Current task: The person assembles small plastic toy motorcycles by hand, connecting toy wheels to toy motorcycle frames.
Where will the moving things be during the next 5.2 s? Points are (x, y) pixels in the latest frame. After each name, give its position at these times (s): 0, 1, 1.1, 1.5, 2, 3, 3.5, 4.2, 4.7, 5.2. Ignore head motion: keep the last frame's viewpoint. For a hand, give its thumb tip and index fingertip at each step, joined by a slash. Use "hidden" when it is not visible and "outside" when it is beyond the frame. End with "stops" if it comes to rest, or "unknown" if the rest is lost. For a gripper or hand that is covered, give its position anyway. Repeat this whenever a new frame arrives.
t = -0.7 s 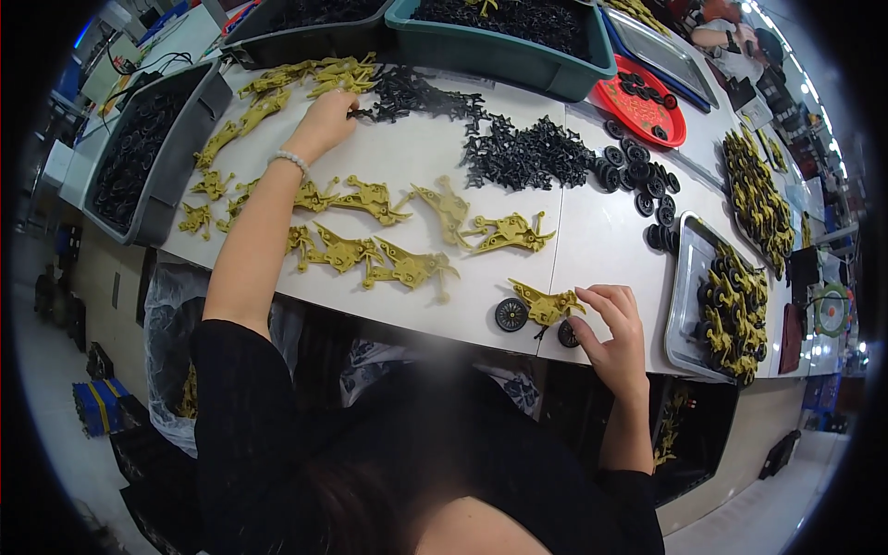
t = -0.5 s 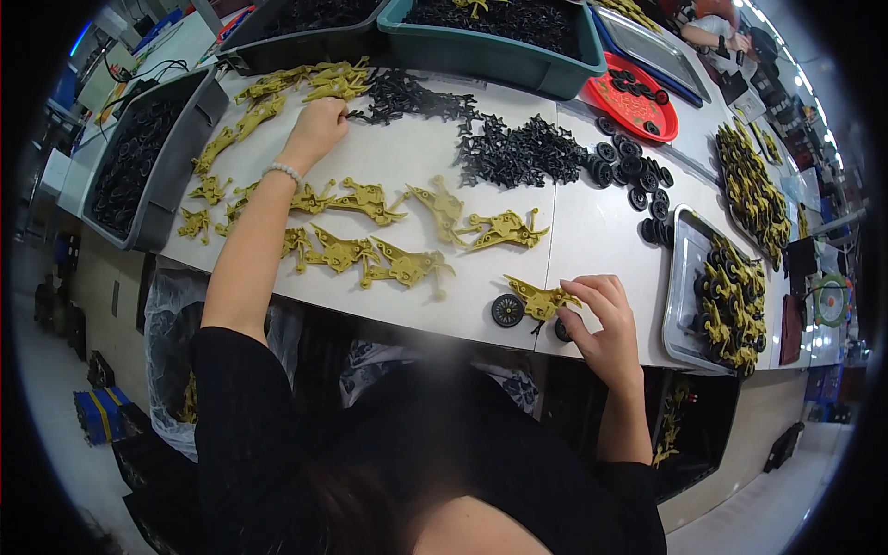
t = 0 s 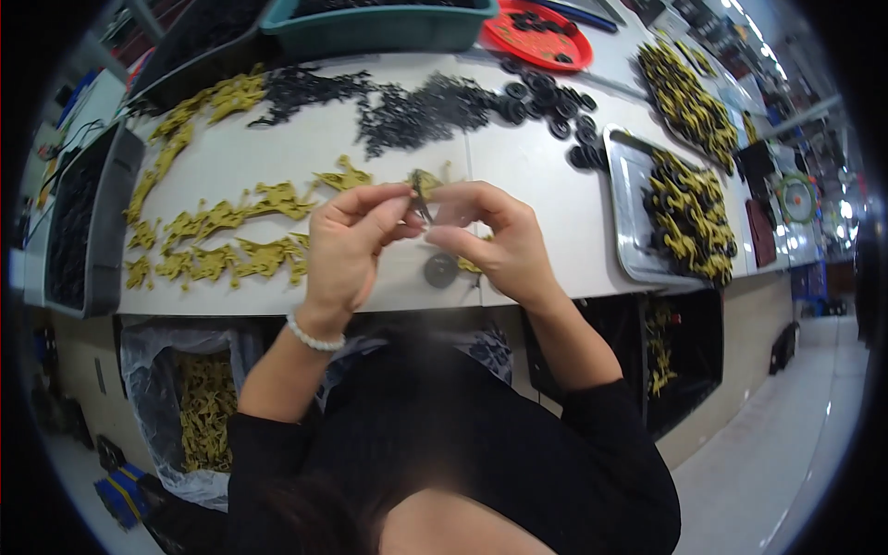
black toy handlebar: (419, 200) (485, 228) (486, 229) (486, 229) (488, 228) (487, 219) (487, 219) (487, 219) (490, 222) (512, 241)
yellow motorcycle frame half: (430, 185) (430, 185) (430, 185) (430, 185) (430, 185) (457, 197) (479, 241) (480, 245) (478, 253) (473, 265)
left hand: (394, 200)/(404, 188) (452, 281)/(462, 263) (451, 282)/(461, 262) (452, 278)/(464, 261) (454, 278)/(463, 260) (420, 219)/(436, 178) (453, 265)/(463, 231) (458, 267)/(466, 238) (458, 273)/(469, 241) (467, 275)/(461, 254)
right hand: (430, 236)/(432, 200) (497, 228)/(493, 224) (497, 228)/(492, 222) (497, 229)/(499, 224) (499, 237)/(496, 226) (486, 195)/(472, 187) (507, 248)/(509, 226) (506, 251)/(512, 233) (492, 244)/(501, 233) (502, 259)/(505, 236)

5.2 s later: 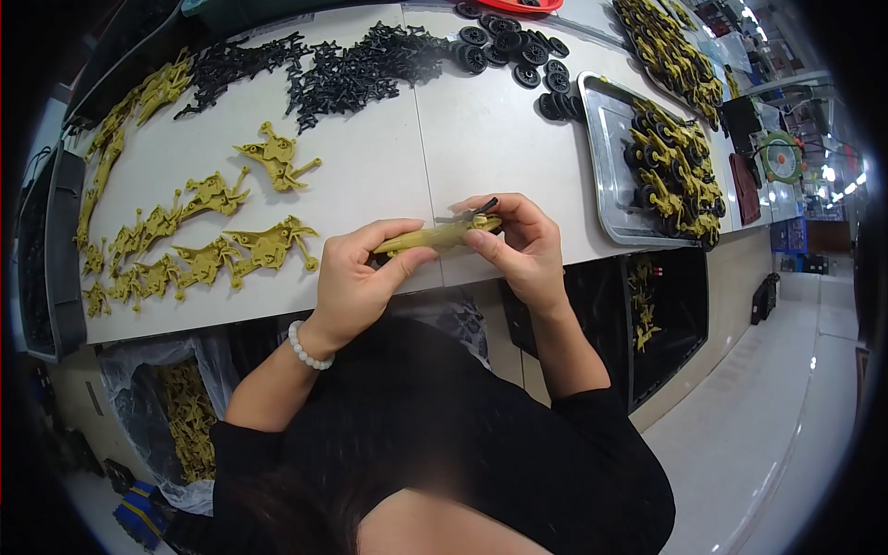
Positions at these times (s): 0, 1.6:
black toy handlebar: (477, 212) (376, 178)
yellow motorcycle frame with wheels: (434, 236) (412, 217)
yellow motorcycle frame half: (434, 240) (406, 216)
left hand: (427, 255)/(418, 230) (396, 226)/(409, 222)
right hand: (466, 233)/(469, 205) (453, 240)/(450, 224)

